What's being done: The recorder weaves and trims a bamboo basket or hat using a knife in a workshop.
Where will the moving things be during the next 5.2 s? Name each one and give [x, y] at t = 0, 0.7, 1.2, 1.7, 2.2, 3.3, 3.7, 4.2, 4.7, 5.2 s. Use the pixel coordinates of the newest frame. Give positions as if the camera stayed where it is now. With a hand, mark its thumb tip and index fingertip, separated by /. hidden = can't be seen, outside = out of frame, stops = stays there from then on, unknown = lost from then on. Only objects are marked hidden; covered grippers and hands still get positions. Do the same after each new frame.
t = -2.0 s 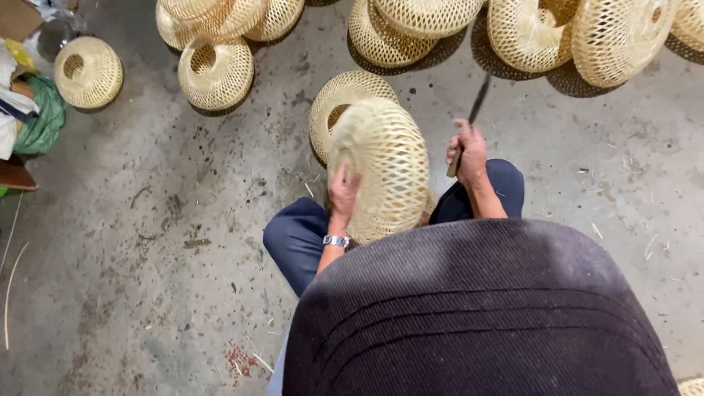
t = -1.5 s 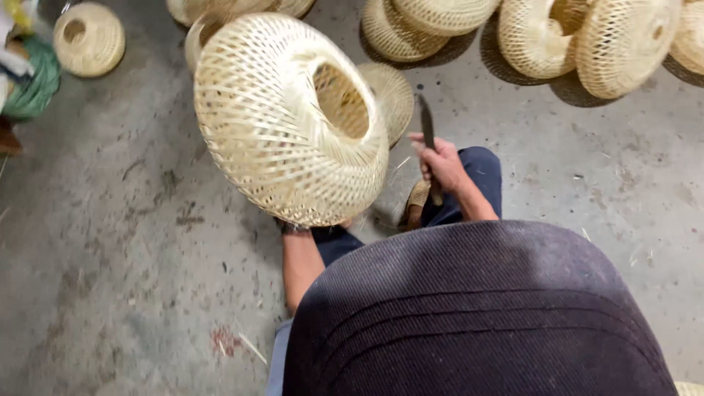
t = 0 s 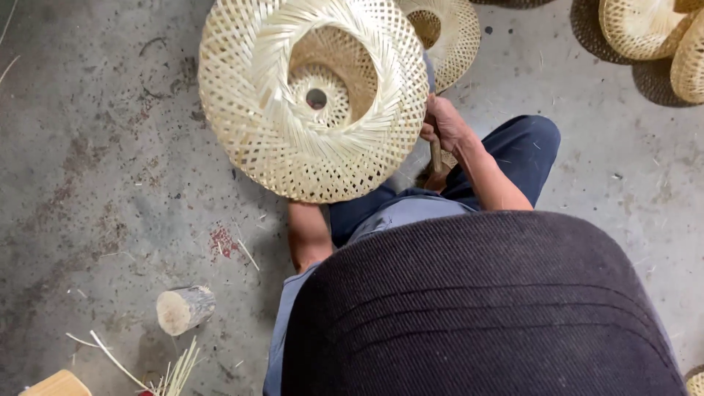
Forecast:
round woven bamboo basket: [313, 90] [334, 93] [331, 90] [343, 97] [335, 86] [354, 66] [347, 48] [347, 33] [329, 35] [303, 27]
knife with wooden handle: [433, 126] [441, 117] [436, 122] [449, 98] [447, 102] [461, 85] [484, 65] [467, 63] [505, 109] [490, 97]
left hand: [229, 144]/[242, 123] [247, 148]/[258, 132] [242, 134]/[241, 116] [270, 124]/[252, 105] [345, 103]/[303, 64] [353, 99]/[312, 53] [340, 97]/[296, 55] [345, 103]/[299, 53] [342, 98]/[290, 60] [350, 101]/[284, 65]
right hand: [429, 92]/[416, 111] [428, 102]/[423, 101] [414, 128]/[424, 92] [426, 96]/[428, 69] [433, 97]/[423, 87] [421, 114]/[427, 80] [452, 68]/[455, 41] [439, 59]/[432, 26] [480, 68]/[484, 24] [432, 88]/[434, 30]

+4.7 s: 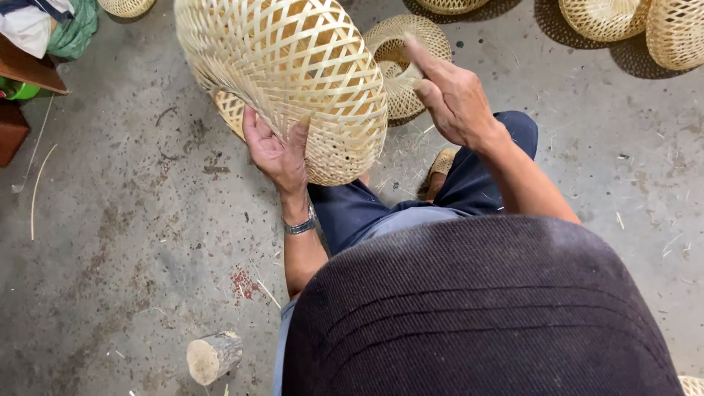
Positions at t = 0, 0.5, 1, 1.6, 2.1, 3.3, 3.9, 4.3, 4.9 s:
round woven bamboo basket: [283, 70] [257, 69] [251, 76] [251, 80] [257, 87] [221, 82] [227, 85] [247, 85] [250, 76]
knife with wooden handle: [453, 108] [439, 99] [406, 165] [422, 108] [411, 133] [411, 107] [420, 109] [392, 141] [378, 125]
left hand: [304, 125]/[253, 99] [312, 126]/[247, 105] [303, 116]/[244, 107] [308, 115]/[248, 103] [309, 112]/[251, 102] [285, 89]/[238, 87] [284, 91]/[239, 90] [283, 91]/[247, 90] [283, 92]/[248, 89]
right hand: [421, 75]/[416, 36] [384, 100]/[372, 50] [367, 167]/[342, 147] [367, 114]/[353, 67] [363, 140]/[336, 114] [351, 110]/[339, 56] [352, 109]/[324, 77] [345, 135]/[325, 109] [337, 112]/[318, 70]

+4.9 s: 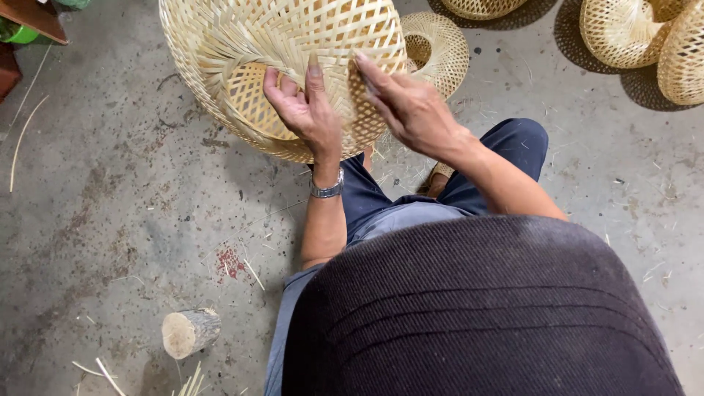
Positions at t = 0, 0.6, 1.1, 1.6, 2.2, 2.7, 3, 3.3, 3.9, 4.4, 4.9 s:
round woven bamboo basket: [283, 51] [282, 54] [284, 60] [275, 66] [283, 68] [287, 70] [288, 91] [287, 81] [288, 71] [285, 61] [291, 66]
knife with wooden handle: [409, 114] [396, 116] [408, 102] [386, 112] [391, 114] [399, 117] [443, 96] [499, 82] [440, 105] [424, 96] [422, 103]
left hand: [314, 71]/[278, 64] [328, 73]/[289, 69] [316, 79]/[287, 75] [318, 81]/[290, 76] [323, 82]/[297, 78] [319, 68]/[304, 59] [302, 92]/[313, 116] [285, 73]/[293, 85] [277, 71]/[274, 58] [270, 89]/[263, 66] [279, 97]/[261, 66]
right hand: [368, 98]/[360, 50] [354, 100]/[353, 48] [367, 72]/[367, 29] [351, 99]/[349, 46] [353, 101]/[339, 62] [361, 106]/[348, 71] [433, 44]/[432, 17] [485, 12]/outside [411, 81]/[415, 42] [392, 70]/[395, 41] [367, 58]/[366, 38]

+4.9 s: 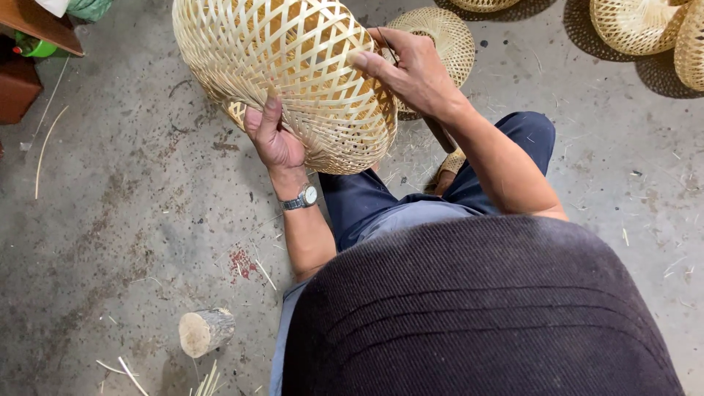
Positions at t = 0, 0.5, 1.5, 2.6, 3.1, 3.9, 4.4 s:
round woven bamboo basket: [286, 66] [293, 72] [253, 86] [256, 95] [267, 89] [279, 90] [285, 90]
knife with wooden handle: [418, 97] [432, 102] [415, 118] [413, 117] [427, 117] [416, 91] [422, 101]
left hand: [275, 98]/[257, 68] [288, 94]/[266, 65] [297, 102]/[266, 93] [316, 114]/[280, 102] [316, 116]/[279, 89] [336, 137]/[308, 109] [324, 132]/[282, 110]
right hand: [358, 55]/[359, 33] [400, 52]/[400, 19] [379, 89]/[373, 53] [375, 69]/[370, 33] [399, 76]/[399, 48] [359, 63]/[350, 40] [371, 72]/[365, 38]

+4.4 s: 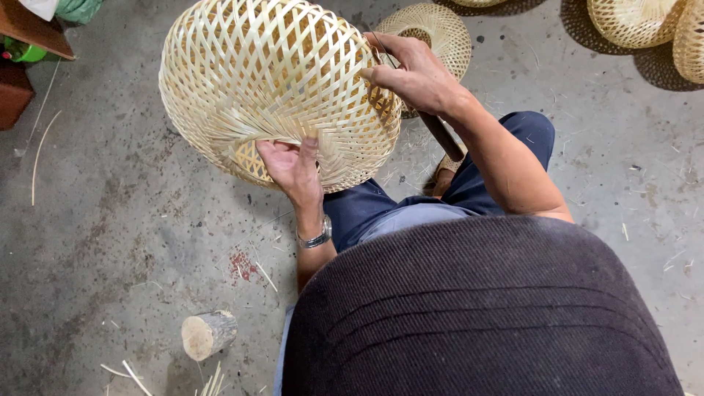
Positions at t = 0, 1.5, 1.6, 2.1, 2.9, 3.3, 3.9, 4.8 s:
round woven bamboo basket: [279, 93] [254, 88] [258, 87] [300, 96] [318, 114] [324, 110] [327, 104] [316, 83]
knife with wooden handle: [420, 103] [406, 124] [416, 116] [429, 92] [451, 85] [463, 89] [460, 104] [441, 120]
left hand: [320, 136]/[277, 115] [305, 119]/[260, 105] [302, 118]/[260, 106] [306, 123]/[277, 91] [318, 135]/[303, 94] [316, 127]/[309, 84] [325, 129]/[316, 84] [332, 132]/[306, 88]
right hand: [367, 74]/[360, 38] [363, 98]/[355, 59] [376, 83]/[369, 45] [375, 89]/[363, 59] [397, 112]/[380, 89] [411, 117]/[385, 90] [413, 115]/[399, 94] [400, 109]/[396, 81]

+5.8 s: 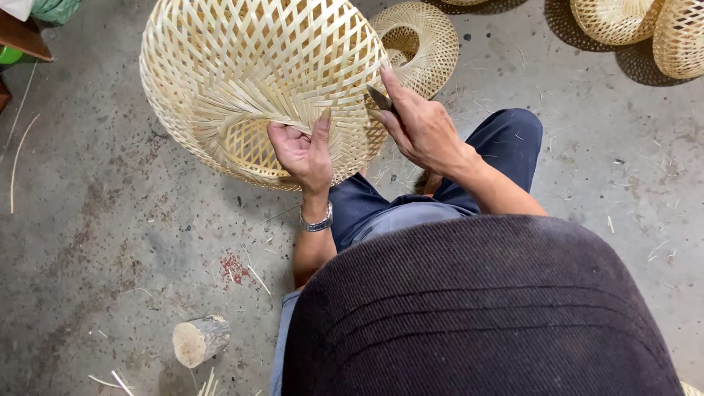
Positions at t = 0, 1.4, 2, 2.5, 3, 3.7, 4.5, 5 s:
round woven bamboo basket: [266, 84] [263, 94] [266, 97] [265, 99] [266, 99] [267, 101] [276, 95] [262, 91]
knife with wooden handle: [409, 130] [394, 131] [393, 125] [391, 128] [390, 132] [390, 137] [430, 85] [413, 96]
left hand: [324, 121]/[294, 106] [336, 124]/[303, 113] [339, 126]/[310, 117] [341, 126]/[312, 117] [334, 123]/[315, 112] [335, 125]/[315, 114] [332, 123]/[310, 106] [333, 122]/[313, 104]
right hand: [379, 116]/[387, 61] [362, 119]/[367, 62] [359, 106]/[352, 68] [357, 116]/[351, 70] [348, 136]/[339, 93] [346, 139]/[331, 106] [364, 107]/[324, 79] [370, 82]/[347, 53]

